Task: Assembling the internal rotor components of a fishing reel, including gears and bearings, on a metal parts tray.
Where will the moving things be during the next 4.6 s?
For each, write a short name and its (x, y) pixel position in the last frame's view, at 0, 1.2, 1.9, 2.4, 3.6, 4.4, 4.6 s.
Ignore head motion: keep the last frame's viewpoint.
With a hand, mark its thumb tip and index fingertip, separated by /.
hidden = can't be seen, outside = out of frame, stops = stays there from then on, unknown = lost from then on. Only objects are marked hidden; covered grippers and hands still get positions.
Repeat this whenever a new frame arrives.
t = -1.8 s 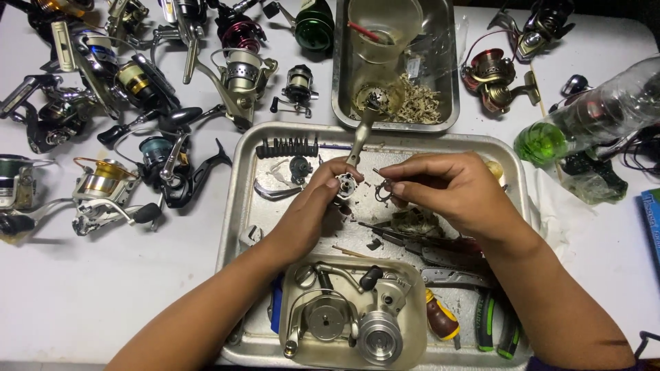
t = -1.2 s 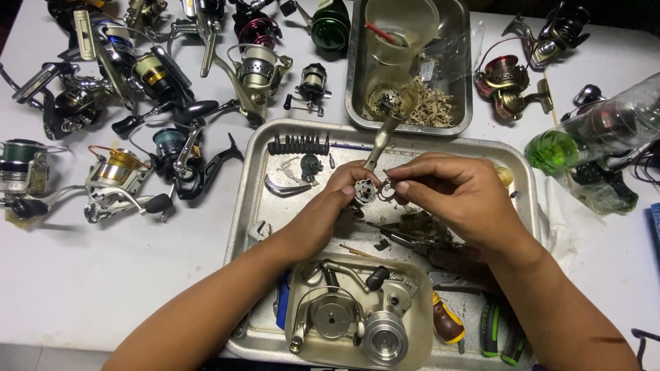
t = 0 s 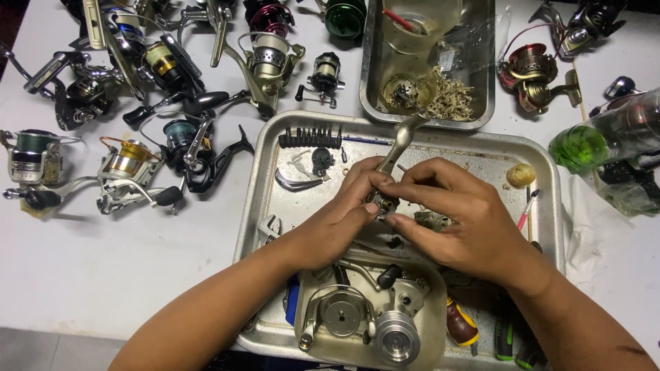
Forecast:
silver fishing reel body: (382, 200) (386, 215) (386, 218) (385, 218) stops
left hand: (376, 202)/(394, 189) (381, 221)/(402, 204) (381, 224)/(405, 203) (381, 221)/(406, 200) (382, 223)/(408, 200) (382, 229)/(405, 205) (382, 228)/(404, 208)
right hand: (391, 218)/(381, 179) (396, 238)/(383, 196) stops

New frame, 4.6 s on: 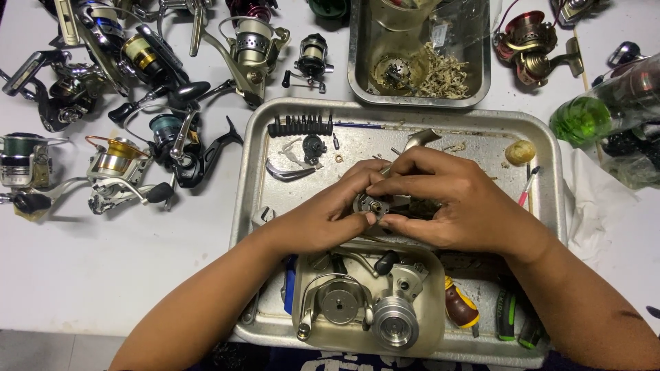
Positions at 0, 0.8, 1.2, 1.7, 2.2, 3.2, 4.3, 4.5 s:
silver fishing reel body: (371, 204) (372, 200) (370, 195) (365, 192) (364, 195) (330, 143) (335, 161) (336, 167)
left hand: (374, 214)/(395, 192) (367, 198)/(394, 172) (364, 195)/(395, 170) (362, 193)/(381, 189) (361, 204)/(382, 186) (327, 149)/(342, 140) (333, 170)/(350, 144) (344, 190)/(355, 152)
right hand: (383, 222)/(370, 185) (389, 213)/(369, 182) (385, 213)/(372, 176) (387, 202)/(382, 172) (382, 204)/(376, 182) (411, 161)/(407, 156) (351, 182)/(333, 137) (349, 184)/(328, 156)

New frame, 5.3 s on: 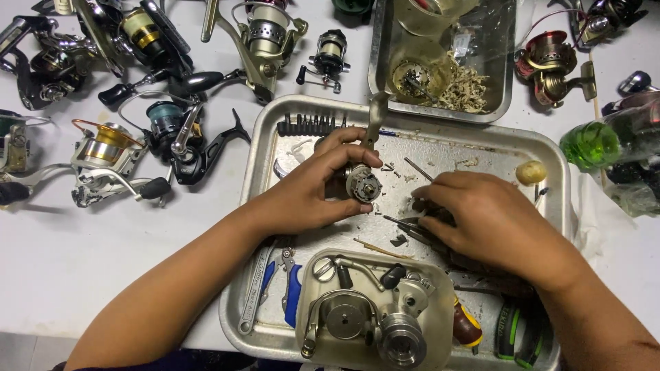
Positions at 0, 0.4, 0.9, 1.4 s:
left hand: (367, 212)/(379, 168) (366, 217)/(374, 178) stops

